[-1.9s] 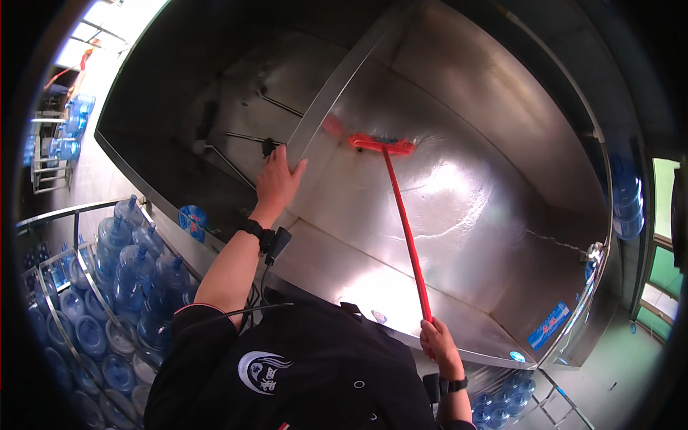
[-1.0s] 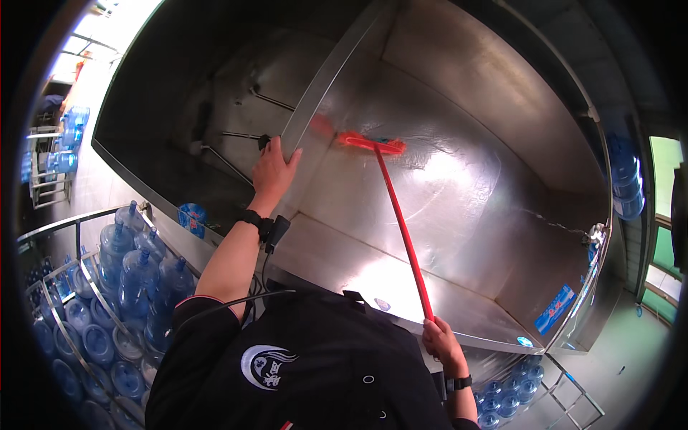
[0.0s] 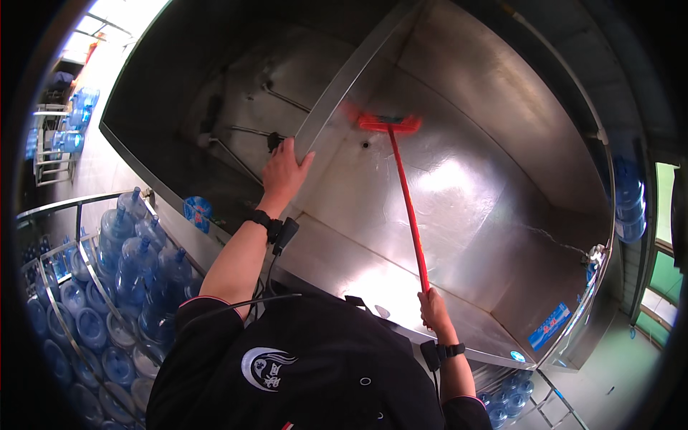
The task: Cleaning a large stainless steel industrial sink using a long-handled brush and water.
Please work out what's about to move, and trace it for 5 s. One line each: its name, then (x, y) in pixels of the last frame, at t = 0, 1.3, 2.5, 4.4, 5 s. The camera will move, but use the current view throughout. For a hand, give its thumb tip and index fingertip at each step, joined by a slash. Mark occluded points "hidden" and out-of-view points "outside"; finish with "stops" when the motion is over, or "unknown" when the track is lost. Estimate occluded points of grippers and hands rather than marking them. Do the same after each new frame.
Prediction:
red long-handled brush: (409, 203) (410, 219) (411, 215) (441, 213) (419, 233)
left hand: (311, 154)/(292, 141) (315, 153)/(296, 141) (316, 152)/(297, 142) (309, 152)/(291, 134) outside
right hand: (420, 294)/(425, 301) (438, 318)/(447, 315) (438, 310)/(444, 310) (444, 316)/(447, 323) (425, 329)/(428, 334)

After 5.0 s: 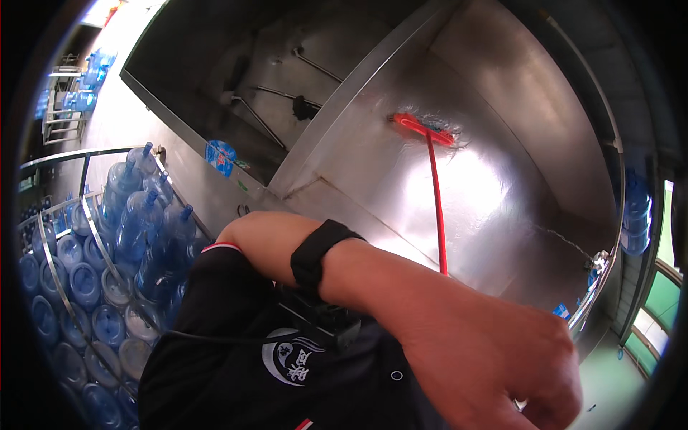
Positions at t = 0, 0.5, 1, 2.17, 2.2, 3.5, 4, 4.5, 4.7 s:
red long-handled brush: (439, 206) (501, 238) (455, 225) (528, 235) (528, 231) (450, 278) (506, 212) (466, 235) (445, 247)
right hand: (436, 304)/(438, 310) (481, 282)/(480, 290) (429, 248)/(431, 254) (516, 283)/(514, 292) (518, 280)/(516, 290) (466, 367)/(467, 370) (500, 298)/(499, 302) (452, 303)/(451, 307) (445, 332)/(444, 335)

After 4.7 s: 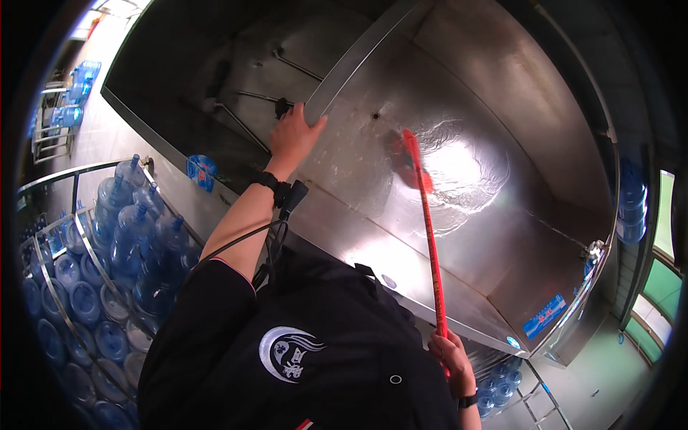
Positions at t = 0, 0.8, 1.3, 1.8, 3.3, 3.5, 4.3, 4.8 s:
red long-handled brush: (433, 249) (439, 278) (388, 248) (392, 232) (402, 218) (431, 231) (494, 252) (507, 194)
left hand: (324, 120)/(302, 107) (326, 118)/(302, 104) (326, 118)/(304, 105) (327, 119)/(304, 106) (322, 118)/(298, 106) (322, 118)/(298, 105) (309, 120)/(287, 107) (306, 122)/(284, 107)
right hand: (436, 335)/(436, 337) (470, 370)/(479, 367) (433, 343)/(442, 337) (423, 329)/(428, 329) (421, 316)/(426, 318) (430, 336)/(434, 338) (472, 308)/(472, 312) (494, 268)/(495, 272)

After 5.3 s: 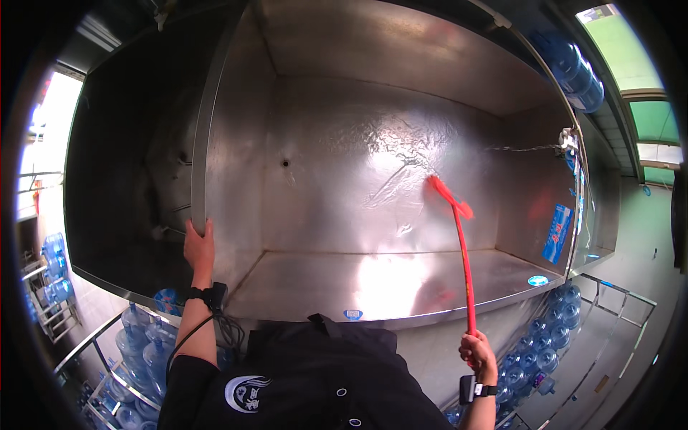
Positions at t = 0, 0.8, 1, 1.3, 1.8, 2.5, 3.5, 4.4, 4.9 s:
red long-handled brush: (467, 266) (435, 175) (402, 206) (395, 199) (309, 150) (290, 150) (325, 206) (322, 218) (325, 216)
left hand: (209, 221)/(189, 220) (207, 229)/(192, 228) (210, 226)/(193, 226) (214, 222)/(195, 221) (223, 220)/(205, 220) (225, 222)/(207, 221) (221, 216)/(204, 216) unknown
right hand: (466, 335)/(469, 336) (441, 245)/(442, 247) (409, 290)/(412, 292) (425, 295)/(427, 297) (321, 220)/(324, 224) (299, 213)/(304, 219) (369, 291)/(376, 288) (370, 283)/(375, 290) (371, 280)/(373, 284)

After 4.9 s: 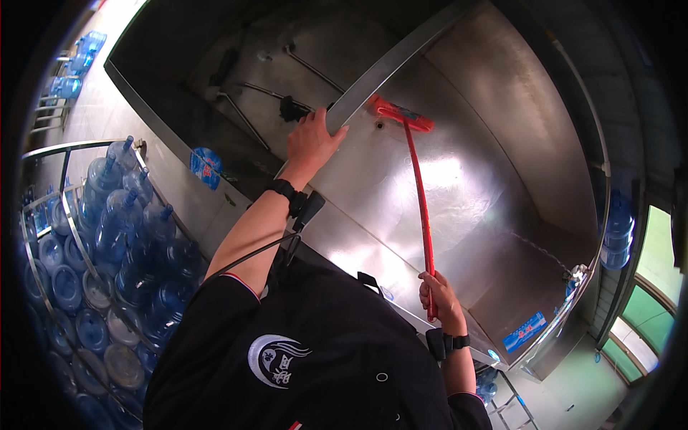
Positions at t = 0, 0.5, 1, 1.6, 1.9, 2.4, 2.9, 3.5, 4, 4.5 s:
red long-handled brush: (423, 200) (418, 199) (417, 208) (475, 199) (463, 218) (456, 189) (429, 131) (420, 174) (448, 187) (438, 133)
right hand: (425, 275)/(420, 278) (419, 274)/(415, 279) (424, 285)/(421, 291) (471, 257)/(466, 265) (455, 261)/(450, 269) (467, 257)/(460, 266) (416, 168)/(411, 175) (411, 236)/(408, 243) (451, 279)/(451, 286) (417, 174)/(414, 181)

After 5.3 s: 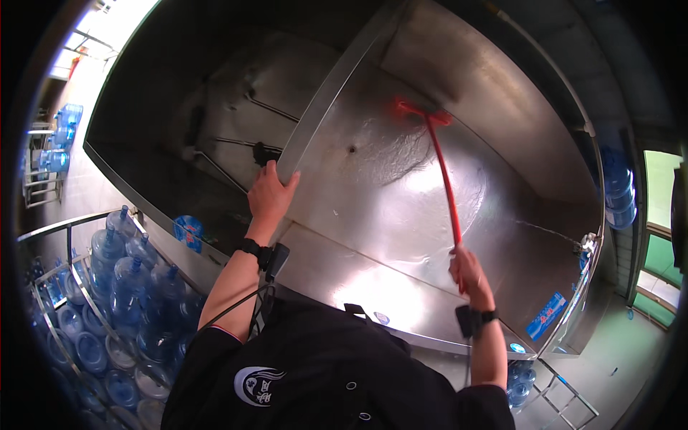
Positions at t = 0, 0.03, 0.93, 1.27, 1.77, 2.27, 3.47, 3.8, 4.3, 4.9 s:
red long-handled brush: (447, 183) (450, 181) (475, 198) (480, 231) (426, 313) (432, 214) (368, 186) (372, 199) (370, 207) (367, 207)
right hand: (457, 250)/(451, 259) (462, 238)/(455, 248) (482, 253)/(473, 263) (481, 294)/(481, 304) (435, 391)/(435, 392) (453, 297)/(450, 303) (363, 241)/(364, 247) (372, 259)/(372, 261) (373, 270)/(372, 271) (368, 270)/(368, 270)

